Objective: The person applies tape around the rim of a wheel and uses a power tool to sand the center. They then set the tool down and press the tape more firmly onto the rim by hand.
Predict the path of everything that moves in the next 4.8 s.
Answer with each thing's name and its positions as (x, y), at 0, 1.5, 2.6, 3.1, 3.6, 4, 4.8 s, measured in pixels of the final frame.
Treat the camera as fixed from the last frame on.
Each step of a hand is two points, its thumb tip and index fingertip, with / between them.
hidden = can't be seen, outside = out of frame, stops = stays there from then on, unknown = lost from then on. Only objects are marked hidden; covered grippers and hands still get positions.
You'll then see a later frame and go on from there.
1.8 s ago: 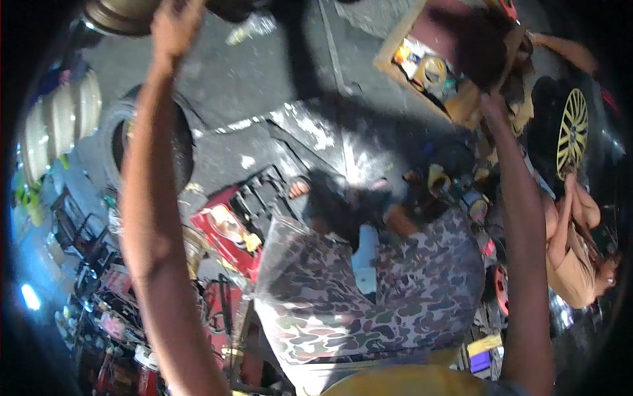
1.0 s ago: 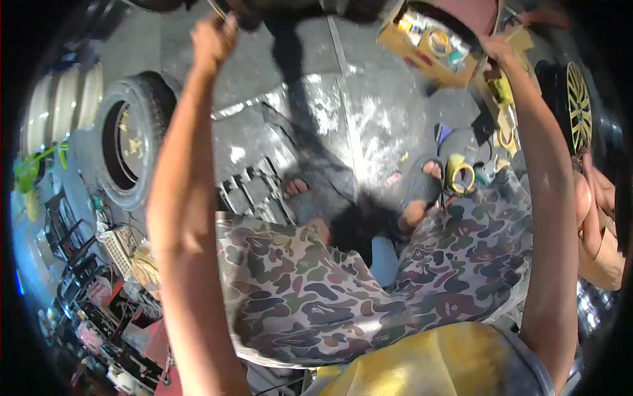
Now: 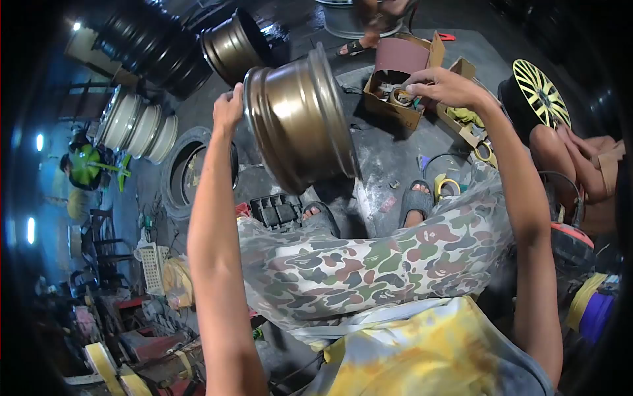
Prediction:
black-spoked bronze wheel with yellow taped rim: (302, 121) (344, 125) (348, 148) (335, 148) (345, 156) (338, 159) (355, 156)
left hand: (239, 82)/(235, 93) (302, 113)/(298, 123) (295, 89)/(261, 89) (259, 117)/(270, 116) (272, 104)/(280, 104) (257, 115)/(255, 116) (301, 136)/(293, 127)
right hand: (408, 86)/(407, 87) (434, 80)/(433, 86) (412, 137)/(417, 130) (390, 166)/(395, 157) (419, 138)/(430, 136) (416, 143)/(424, 152) (346, 106)/(353, 104)

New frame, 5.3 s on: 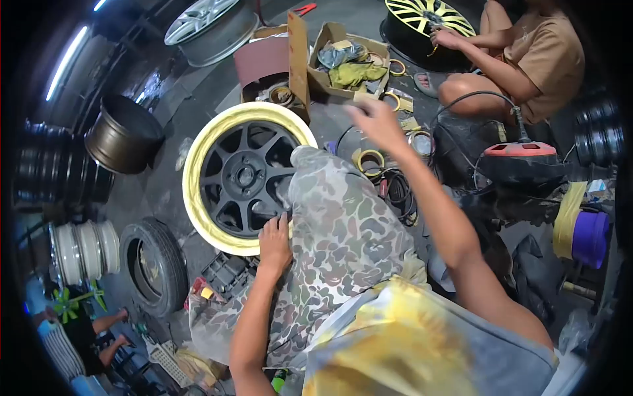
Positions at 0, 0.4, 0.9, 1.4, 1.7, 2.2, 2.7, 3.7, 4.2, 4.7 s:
green and silver angle grinder: (391, 163) (391, 163) (391, 163) (391, 163) (391, 163) (391, 163) (391, 163) (385, 163) (382, 162) (350, 140)
small red tool with white end: hidden hidden (381, 189) hidden hidden hidden (369, 117) hidden hidden hidden
left hand: (284, 240)/(284, 215) (285, 233)/(281, 205) (282, 231)/(279, 205) (254, 230)/(245, 213) (212, 252)/(205, 245) outside/(305, 376) (207, 358)/(186, 349) (246, 353)/(234, 353) (218, 347)/(206, 342) (216, 266)/(202, 244)
right hand: (347, 106)/(347, 108) (374, 174)/(378, 168) (411, 257)/(415, 253) (379, 175)/(384, 174) (378, 182)/(378, 183) (382, 181)/(386, 180) (362, 128)/(369, 116) (398, 188)/(404, 181) (376, 181)/(397, 171) (363, 167)/(373, 151)

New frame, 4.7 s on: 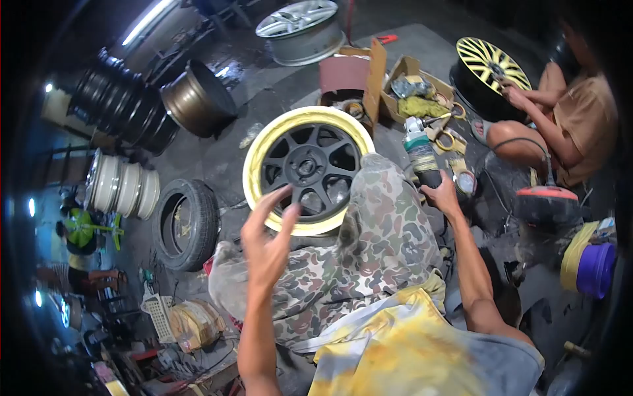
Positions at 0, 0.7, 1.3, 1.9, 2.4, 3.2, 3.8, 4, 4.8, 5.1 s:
black-spoked bronze wheel with yellow taped rim: (309, 169) (309, 169) (309, 169) (309, 169) (309, 169) (308, 169) (307, 171) (301, 177) (265, 156) (269, 181)
green and silver angle grinder: (421, 152) (309, 76) (383, 73) (456, 62) (456, 82) (442, 82) (420, 72) (430, 72) (408, 68) (382, 87)
left hand: (295, 207)/(287, 186) (383, 96)/(345, 60) (400, 92)/(386, 64) (465, 65)/(452, 58) (358, 154)/(334, 153) (361, 200)/(353, 194) (351, 211)/(343, 199) (298, 200)/(306, 186) (200, 130)/(206, 146) (202, 146)/(201, 151)
right hand: (422, 184)/(433, 174) (362, 118)/(341, 51) (395, 118)/(397, 80) (453, 83)/(456, 69) (437, 95)/(449, 73) (425, 93)/(439, 72) (401, 88)/(418, 64) (412, 83)/(425, 65) (394, 83)/(408, 64) (375, 113)/(384, 85)

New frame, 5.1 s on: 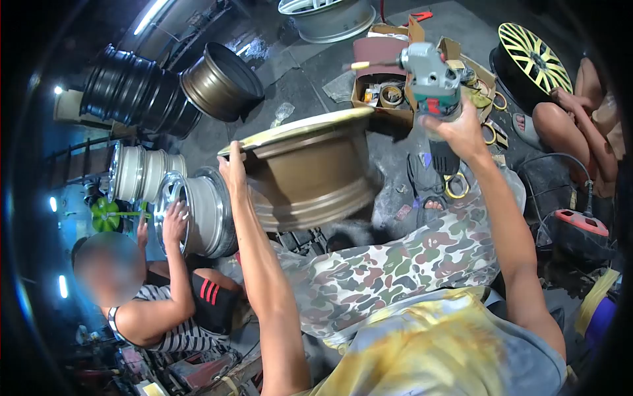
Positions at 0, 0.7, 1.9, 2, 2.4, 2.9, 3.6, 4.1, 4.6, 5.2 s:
black-spoked bronze wheel with yellow taped rim: (305, 168) (315, 156) (317, 164) stops
green and silver angle grinder: (436, 94) (401, 171) (369, 186) (369, 187) (375, 185) (375, 185) (372, 185) (373, 184) (380, 182) (366, 187)
left hand: (234, 140)/(233, 144) (246, 123)/(252, 119) (244, 148)/(247, 142) (244, 148)/(247, 142) (240, 147)/(242, 140) (240, 146)/(243, 141) (239, 147)/(242, 142) (240, 147)/(242, 142) (238, 147)/(241, 142) (242, 146)/(246, 140)
right hand: (423, 116)/(432, 85) (390, 192)/(408, 160) (368, 205)/(379, 178) (368, 206)/(379, 179) (372, 205)/(384, 180) (371, 206)/(382, 178) (370, 204)/(381, 180) (370, 204)/(382, 180) (376, 202)/(390, 178) (366, 205)/(378, 179)

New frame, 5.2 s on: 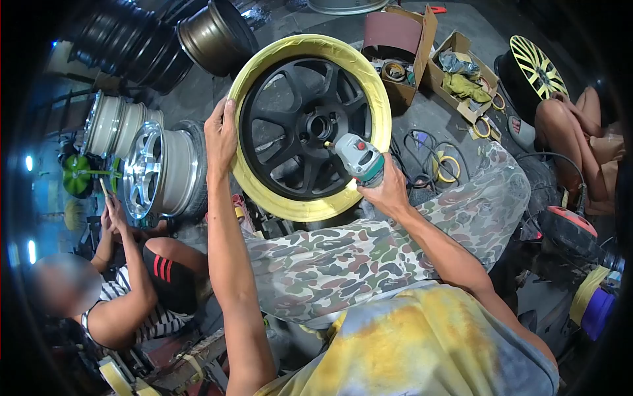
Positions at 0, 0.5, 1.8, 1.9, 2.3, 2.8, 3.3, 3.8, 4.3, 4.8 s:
green and silver angle grinder: (362, 161) (375, 160) (369, 160) (369, 158) (369, 159) (377, 157) (399, 144) (378, 140) (374, 142) (381, 144)
left hand: (231, 98)/(235, 93) (226, 98)/(230, 94) (228, 99)/(233, 95) (229, 100)/(233, 95) (229, 98)/(233, 96) (228, 101)/(233, 96) (228, 89)/(225, 98) (228, 100)/(228, 109) stops
right hand: (360, 182)/(377, 156) (370, 181)/(388, 157) (365, 181)/(383, 156) (365, 180)/(383, 156) (363, 180)/(382, 156) (371, 179)/(387, 153) (387, 164)/(406, 141) (372, 161)/(391, 138) (368, 164)/(388, 142) (374, 165)/(393, 143)

